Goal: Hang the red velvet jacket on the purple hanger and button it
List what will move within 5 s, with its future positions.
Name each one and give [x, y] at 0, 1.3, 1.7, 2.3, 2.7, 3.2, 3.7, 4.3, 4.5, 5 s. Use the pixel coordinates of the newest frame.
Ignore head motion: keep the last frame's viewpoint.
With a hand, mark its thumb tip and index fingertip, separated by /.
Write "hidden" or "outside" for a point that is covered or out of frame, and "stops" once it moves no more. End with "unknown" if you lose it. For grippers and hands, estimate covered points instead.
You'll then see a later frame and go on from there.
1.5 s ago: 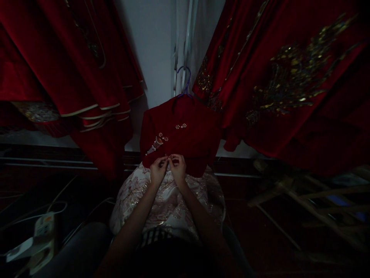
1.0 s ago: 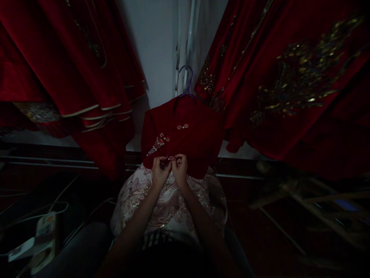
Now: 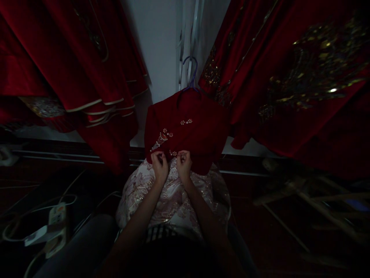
red velvet jacket: [186, 131] [186, 131] [186, 131] [187, 131] [187, 131] [188, 132] [191, 133] [187, 132] [185, 130] [185, 107]
left hand: [164, 155]/[164, 153] [174, 157]/[172, 155] [174, 158]/[172, 156] [172, 151]/[174, 154] [170, 135]/[171, 135] [173, 133]/[174, 138] [191, 123]/[189, 122] [185, 119]/[184, 113] [179, 121]/[168, 105] unknown
right hand: [179, 155]/[180, 154] [179, 155]/[178, 152] [178, 155]/[177, 154] [179, 156]/[180, 157] [180, 159]/[182, 158] [180, 159]/[183, 157] [181, 159]/[184, 156] [196, 136]/[198, 131] [179, 114]/[184, 108] [215, 104]/[218, 111]

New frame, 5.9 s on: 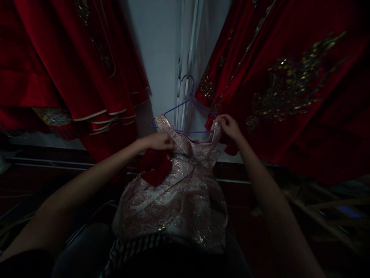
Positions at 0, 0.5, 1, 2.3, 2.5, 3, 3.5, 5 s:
red velvet jacket: [156, 166] [156, 166] [156, 166] [156, 166] [156, 166] [156, 166] [156, 166] [145, 144]
left hand: [175, 147]/[170, 145] [158, 119]/[156, 121] [178, 139]/[176, 139] [199, 139]/[197, 143] [193, 133]/[193, 137] [150, 129]/[152, 131] [151, 125]/[154, 129] [159, 107]/[161, 107]
right hand: [219, 118]/[218, 117] [223, 119]/[220, 117] [221, 136]/[217, 136] [223, 114]/[220, 114] [220, 114]/[217, 116] [221, 112]/[221, 115] [221, 111]/[221, 115] [218, 115]/[218, 120]

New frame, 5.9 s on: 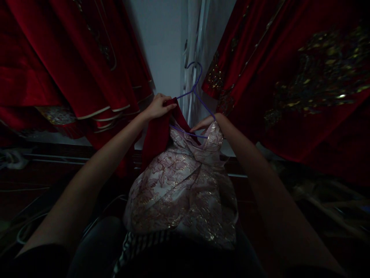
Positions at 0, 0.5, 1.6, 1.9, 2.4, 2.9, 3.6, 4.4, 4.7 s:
red velvet jacket: [158, 133] [170, 122] [189, 121] [191, 119] [187, 128] [188, 131] [189, 135] [191, 127] [191, 128]
left hand: [176, 106]/[169, 108] [172, 113]/[169, 113] [176, 123]/[174, 119] [176, 125]/[175, 119] [191, 134]/[191, 130] [187, 135]/[184, 132] [191, 138]/[191, 137] [192, 138]/[191, 138] [194, 140]/[196, 138]
right hand: [187, 125]/[189, 127] [195, 116]/[201, 112] [221, 133]/[218, 126] [225, 122]/[227, 114] [193, 128]/[192, 125] [193, 136]/[194, 130] [195, 134]/[193, 130] [195, 136]/[193, 129] [196, 134]/[196, 128]

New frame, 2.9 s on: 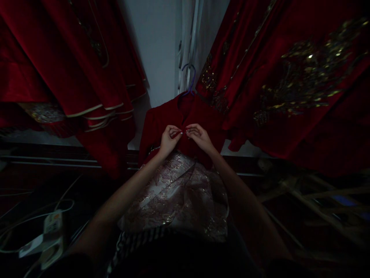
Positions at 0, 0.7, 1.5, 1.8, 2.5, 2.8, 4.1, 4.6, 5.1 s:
left hand: [182, 134]/[178, 130] [186, 136]/[185, 135] [186, 137]/[185, 137] [189, 139]/[190, 137] [185, 145]/[183, 136] [186, 145]/[184, 138] [169, 141]/[164, 136] [170, 139]/[169, 136] [170, 139]/[170, 137]
right hand: [188, 134]/[188, 128] [189, 133]/[187, 129] [189, 135]/[187, 128] [190, 133]/[190, 127] [192, 152]/[193, 149] [188, 151]/[187, 141] [173, 138]/[171, 135] stops

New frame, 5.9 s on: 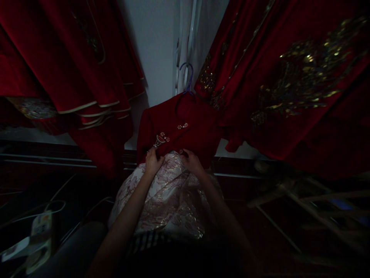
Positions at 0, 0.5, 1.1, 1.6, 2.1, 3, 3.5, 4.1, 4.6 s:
left hand: [162, 157]/[159, 148] [160, 157]/[159, 152] [169, 164]/[171, 160] [168, 162]/[168, 158] [170, 162]/[170, 158] [172, 163]/[172, 160] [171, 162]/[170, 159] [171, 162]/[170, 160] [164, 143]/[166, 143]
right hand: [183, 156]/[181, 150] [181, 156]/[181, 149] [191, 148]/[191, 148] [172, 158]/[173, 156] [173, 159]/[172, 156] [175, 159]/[174, 156] [178, 162]/[178, 160] [177, 163]/[176, 156] [177, 164]/[178, 159]

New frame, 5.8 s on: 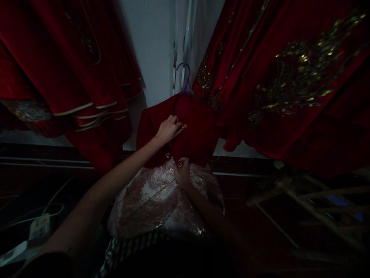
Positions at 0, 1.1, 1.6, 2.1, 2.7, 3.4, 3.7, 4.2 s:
red velvet jacket: [180, 135] [182, 116] [177, 119] [169, 134] [154, 165] stops
pink brocade dress: [167, 197] [167, 197] [173, 181] [173, 182] [176, 184] [177, 181] [176, 192] [174, 196]
left hand: [183, 130]/[182, 127] [147, 119]/[146, 111] [130, 104]/[133, 107] unknown
right hand: [177, 165]/[179, 161] [196, 116]/[202, 110] [212, 124]/[211, 122] [214, 115]/[214, 119] [216, 113]/[216, 111] [228, 115]/[227, 117] [216, 132]/[214, 133] [227, 124]/[224, 124]

